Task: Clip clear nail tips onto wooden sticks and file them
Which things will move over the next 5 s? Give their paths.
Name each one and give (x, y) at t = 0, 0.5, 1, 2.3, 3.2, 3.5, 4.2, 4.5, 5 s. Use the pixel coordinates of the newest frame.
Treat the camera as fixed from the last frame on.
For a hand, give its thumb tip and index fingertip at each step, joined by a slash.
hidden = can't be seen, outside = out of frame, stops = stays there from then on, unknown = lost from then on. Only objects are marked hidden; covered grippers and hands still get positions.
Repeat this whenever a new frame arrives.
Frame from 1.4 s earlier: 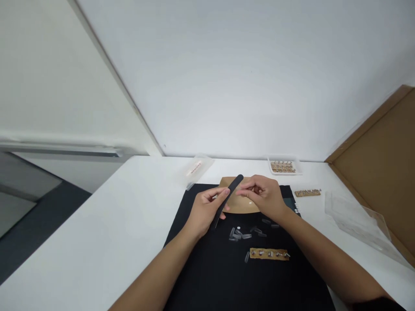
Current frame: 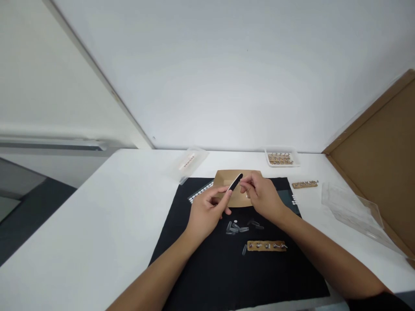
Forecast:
clear nail tip: (239, 182) (238, 182) (239, 179) (235, 184) (235, 177) (234, 181) (235, 178) (235, 177) (245, 174)
right hand: (242, 182)/(242, 186) (241, 183)/(242, 187) (241, 182)/(241, 186) (237, 182)/(240, 189) (236, 180)/(239, 186) (236, 180)/(239, 186) (236, 179)/(239, 185) (238, 177)/(241, 181) (246, 174)/(249, 177)

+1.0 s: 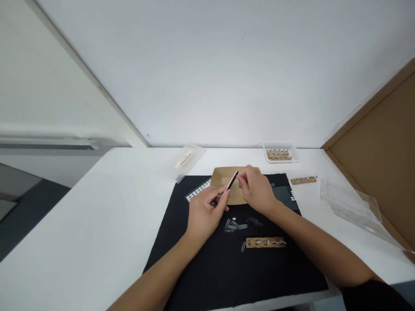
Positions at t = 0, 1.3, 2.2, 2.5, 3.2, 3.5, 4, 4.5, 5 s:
right hand: (238, 180)/(239, 184) (234, 180)/(237, 187) (233, 178)/(236, 184) (233, 178)/(236, 184) (233, 177)/(237, 183) (235, 175)/(239, 179) (243, 172)/(246, 174) (239, 178)/(240, 180) (237, 179)/(239, 182)

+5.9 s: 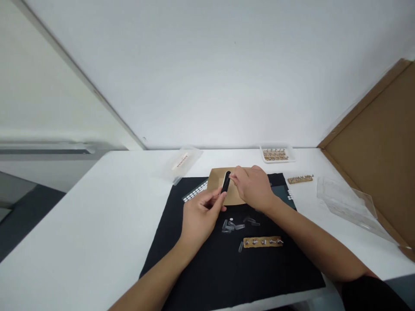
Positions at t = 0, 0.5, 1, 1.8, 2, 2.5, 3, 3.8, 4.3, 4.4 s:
right hand: (233, 178)/(236, 182) (234, 180)/(237, 183) (237, 176)/(244, 178) (235, 181)/(237, 184) (234, 177)/(237, 181) (234, 180)/(236, 184) (236, 179)/(238, 183) (237, 176)/(244, 178) (237, 178)/(241, 181) (237, 178)/(240, 180)

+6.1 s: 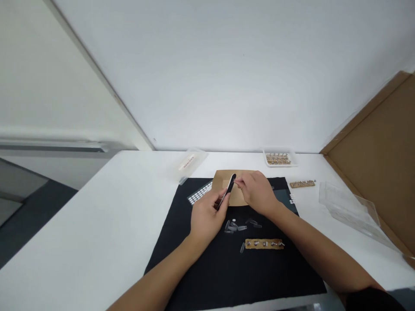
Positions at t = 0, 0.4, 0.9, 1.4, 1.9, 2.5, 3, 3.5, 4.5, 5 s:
clear nail tip: (235, 181) (234, 181) (234, 183) (235, 185) (253, 167) (257, 164) (253, 169) (245, 178) (238, 184) (236, 187)
left hand: (228, 195)/(230, 191) (228, 195)/(229, 190) (228, 195)/(229, 190) (229, 196)/(229, 191) (229, 196)/(230, 191) (230, 197)/(230, 193) (230, 197)/(230, 193) (230, 196)/(230, 192) (235, 198)/(233, 190) (237, 199)/(234, 193)
right hand: (236, 181)/(239, 186) (237, 180)/(239, 185) (235, 183)/(238, 186) (236, 184)/(239, 188) (258, 168)/(248, 166) (262, 164)/(255, 164) (258, 169)/(252, 167) (250, 178)/(249, 179) (240, 184)/(242, 184) (239, 188)/(240, 190)

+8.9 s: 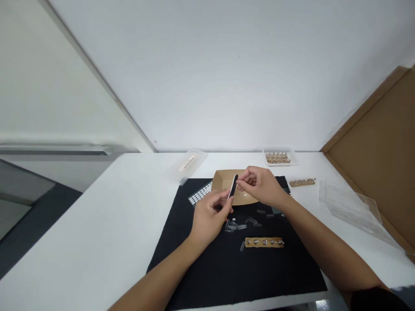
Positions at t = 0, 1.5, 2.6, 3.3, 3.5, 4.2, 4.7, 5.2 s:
black nail file: (230, 196) (227, 192) (223, 190) (225, 188) (227, 189) (227, 189) (221, 184) (215, 183)
left hand: (234, 199)/(235, 193) (229, 197)/(233, 193) (226, 193)/(229, 188) (228, 192)/(227, 183) (230, 194)/(229, 184) (230, 195)/(231, 186) (221, 189)/(222, 181) (214, 185)/(219, 179)
right hand: (238, 183)/(240, 183) (236, 183)/(238, 188) (242, 173)/(245, 178) (242, 174)/(245, 177) (239, 177)/(243, 179) (233, 183)/(239, 185) (234, 184)/(242, 185) (245, 183)/(248, 184)

